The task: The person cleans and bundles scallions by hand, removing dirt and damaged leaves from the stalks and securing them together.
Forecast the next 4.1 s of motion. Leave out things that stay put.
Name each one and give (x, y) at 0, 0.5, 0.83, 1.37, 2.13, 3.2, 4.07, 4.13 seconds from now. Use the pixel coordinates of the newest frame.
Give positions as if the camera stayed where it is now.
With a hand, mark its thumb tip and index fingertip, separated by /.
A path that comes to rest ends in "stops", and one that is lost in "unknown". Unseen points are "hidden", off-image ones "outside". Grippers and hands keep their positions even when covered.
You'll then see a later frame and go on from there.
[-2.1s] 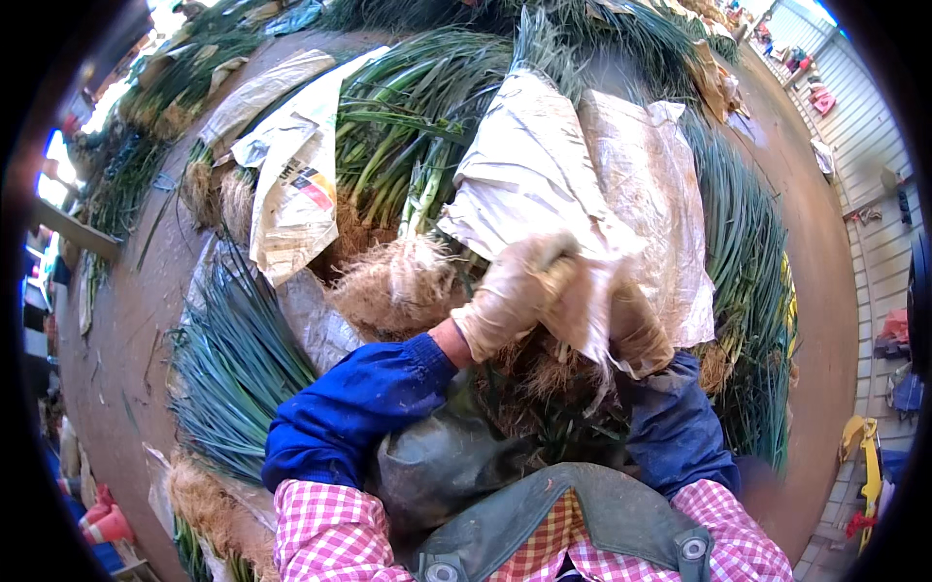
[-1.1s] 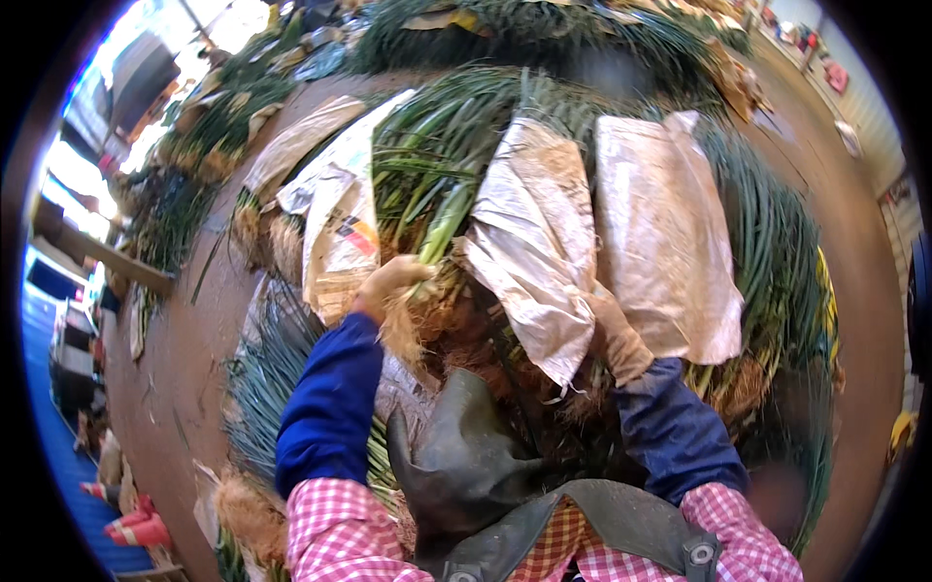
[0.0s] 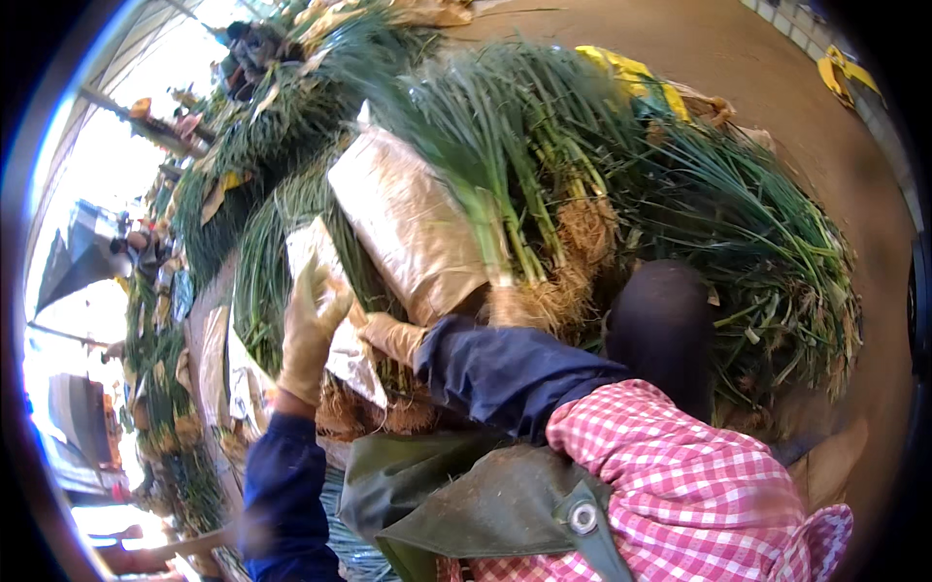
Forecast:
white printed woven sack: (335, 306) (292, 348) (268, 394) (272, 402) (269, 400) (267, 393) (270, 387) (255, 394)
large bundle of scallions: (361, 276) (361, 276) (361, 276) (361, 276) (361, 276) (310, 370) (300, 361) (281, 359)
left hand: (329, 340)/(302, 302) (306, 399)/(304, 385) (279, 426)/(282, 417) (285, 440)/(283, 435) (276, 437)/(281, 430) (271, 414)/(274, 403) (282, 418)/(276, 404) (276, 428)/(261, 412)
right hand: (342, 368)/(343, 367) (329, 378)/(330, 380) (413, 313)/(416, 316) (443, 348)/(440, 345) (443, 330)/(454, 331) (390, 367)/(405, 378) (374, 362)/(378, 365) (356, 366)/(346, 361)

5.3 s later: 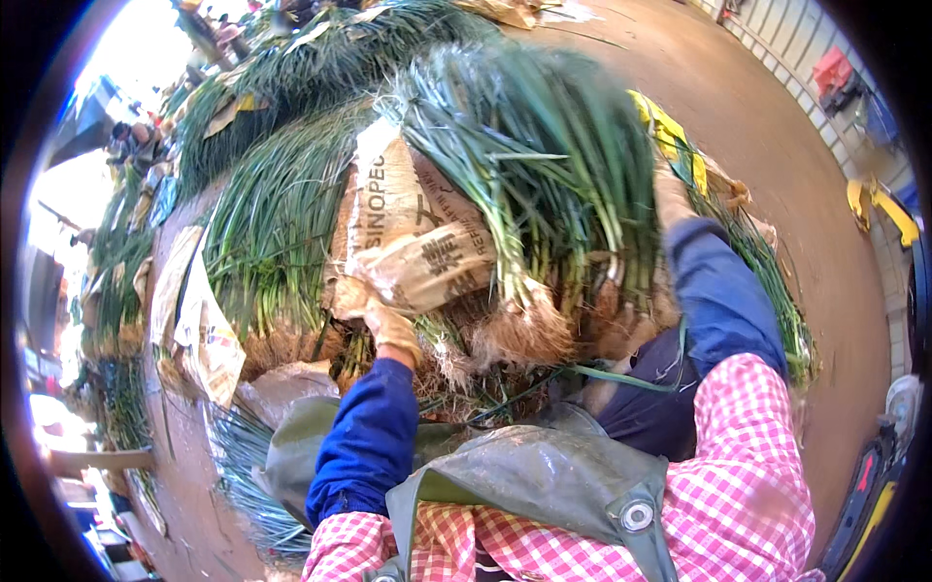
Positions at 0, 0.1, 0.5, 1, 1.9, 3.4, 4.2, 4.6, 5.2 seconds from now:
white printed woven sack: (408, 233) (382, 255) (397, 200) (310, 235) (344, 262) (303, 343) stops
large bundle of scallions: (553, 196) (525, 193) (519, 177) (475, 181) (497, 203) (441, 215) stops
handful of peeled scallions: hidden hidden hidden hidden hidden hidden (380, 313) (391, 335) (383, 316)
left hand: (385, 310)/(373, 282) (347, 310)/(353, 287) (362, 190)/(380, 167) (310, 234)/(312, 216) (265, 301)/(268, 295) (409, 315)/(387, 308) (392, 340)/(423, 334) (390, 366)/(409, 360) (430, 360)/(445, 364)
right hand: (648, 150)/(636, 147) (644, 158)/(628, 160) (628, 122)/(611, 121) (569, 70)/(547, 72) (601, 222)/(616, 213) (484, 246)/(498, 238) (455, 250)/(476, 217) (392, 336)/(396, 342) (393, 304)/(394, 294)

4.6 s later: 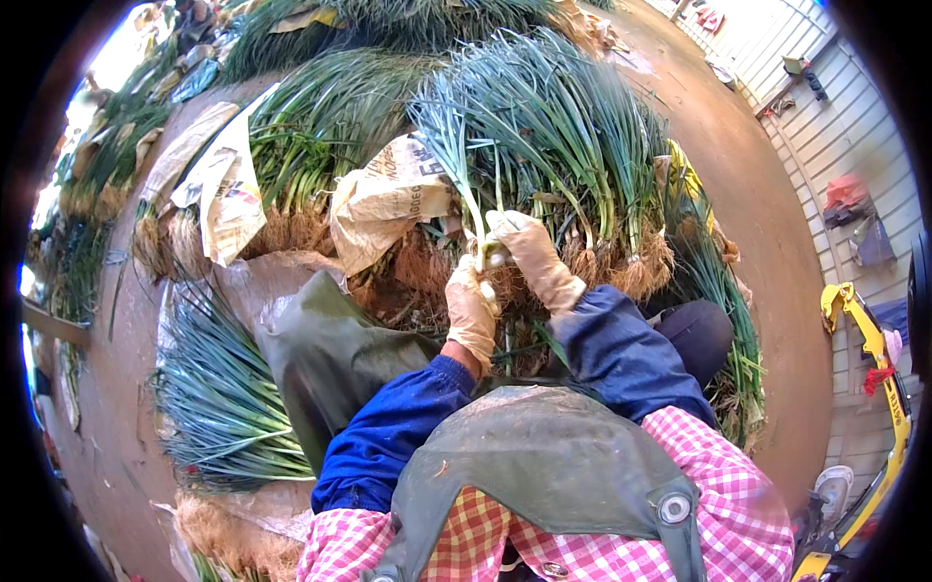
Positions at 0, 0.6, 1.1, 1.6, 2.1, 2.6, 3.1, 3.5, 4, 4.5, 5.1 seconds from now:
handful of peeled scallions: (478, 226) (465, 214) (462, 225) (493, 225) (494, 219) (443, 211) (471, 236) (396, 218) (414, 259) (435, 256) (449, 244)
long loose scallion leaf: (575, 361) (575, 361) (575, 361) (575, 361) (575, 361) (575, 361) (575, 361) (575, 361) (575, 361) (565, 358) (551, 354)
left hand: (459, 257)/(480, 257) (501, 262)/(510, 271) (473, 247)/(489, 244) (501, 248)/(522, 256) (503, 248)/(534, 257) (443, 241)/(464, 248) (486, 261)/(501, 276) (406, 239)/(429, 250) (423, 279)/(444, 290) (451, 274)/(472, 284) (470, 264)/(484, 272)
right hand: (486, 222)/(481, 233) (472, 211)/(474, 204) (508, 235)/(498, 241) (744, 271)/(747, 264) (489, 187)/(465, 211) (428, 220)/(435, 228) (495, 328)/(508, 328) (408, 336)/(397, 321) (467, 374)/(470, 373) (513, 333)/(531, 319) (502, 351)/(499, 352)

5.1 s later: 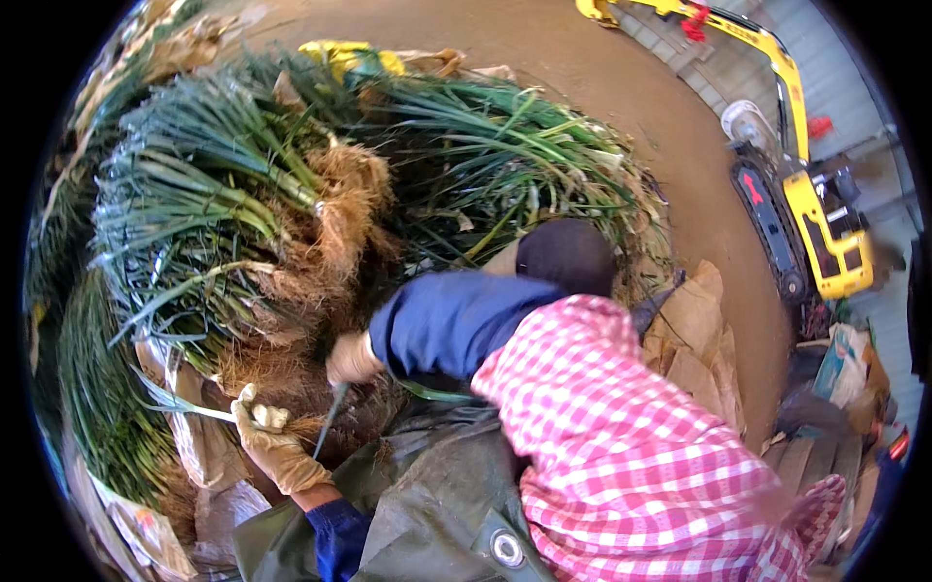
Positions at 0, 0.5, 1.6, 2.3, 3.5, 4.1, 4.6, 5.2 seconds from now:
handful of peeled scallions: (208, 412) (181, 431) (221, 410) (206, 425) (219, 376) (222, 397) (233, 390) (231, 385)
long loose scallion leaf: (332, 415) (593, 53) hidden hidden hidden hidden hidden hidden
left hand: (234, 399)/(248, 387) (204, 421)/(222, 401) (248, 391)/(253, 372) (229, 415)/(239, 408) (254, 391)/(238, 376) (251, 388)/(229, 378) (266, 385)/(228, 385) (255, 397)/(242, 388)
right hand: (349, 382)/(350, 384) (596, 105)/(587, 63) (213, 350)/(227, 354) (228, 417)/(235, 414) (242, 366)/(250, 361) (213, 375)/(229, 386) (259, 381)/(258, 362) (296, 397)/(307, 398)

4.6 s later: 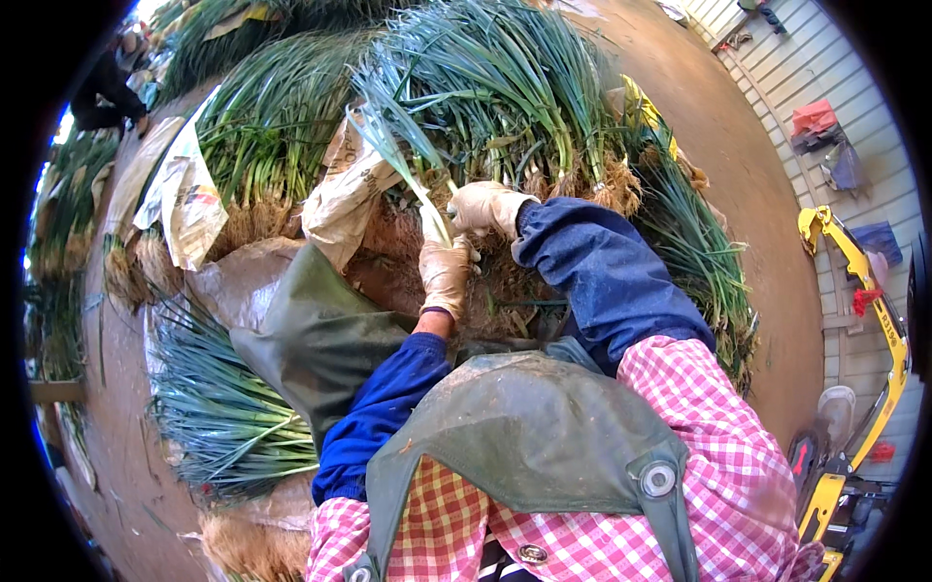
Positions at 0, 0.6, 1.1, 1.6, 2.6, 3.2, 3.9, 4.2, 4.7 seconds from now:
handful of peeled scallions: (430, 211) (443, 206) (443, 196) (449, 202) (455, 188) (458, 185) (438, 189) (435, 183) (448, 198)
left hand: (463, 233)/(435, 204) (452, 230)/(444, 216) (466, 223)/(470, 224) (454, 236)/(464, 231) (490, 208)/(491, 192) (486, 201)/(492, 199) (479, 201)/(489, 198) (475, 199)/(488, 192) (489, 218)/(498, 210)
right hand: (453, 228)/(459, 218) (544, 251)/(537, 261) (567, 173)/(577, 175) (535, 126)/(540, 126) (475, 144)/(470, 153) (481, 153)/(488, 154) (502, 186)/(497, 188) (554, 135)/(562, 131) (442, 181)/(442, 192)

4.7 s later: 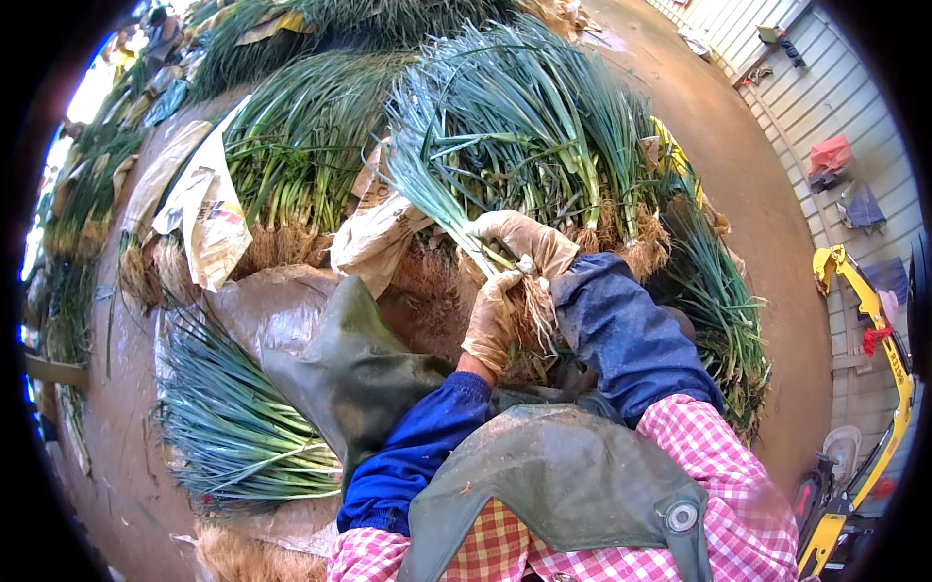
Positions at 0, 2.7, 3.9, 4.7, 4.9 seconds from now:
left hand: (515, 272)/(524, 264) (519, 266)/(532, 268) (519, 266)/(534, 268) (465, 247)/(484, 250) (487, 244)/(508, 252)
right hand: (467, 229)/(466, 240) (642, 215)/(626, 219) (550, 220)/(543, 226) (565, 305)/(554, 328) (541, 257)/(539, 250)

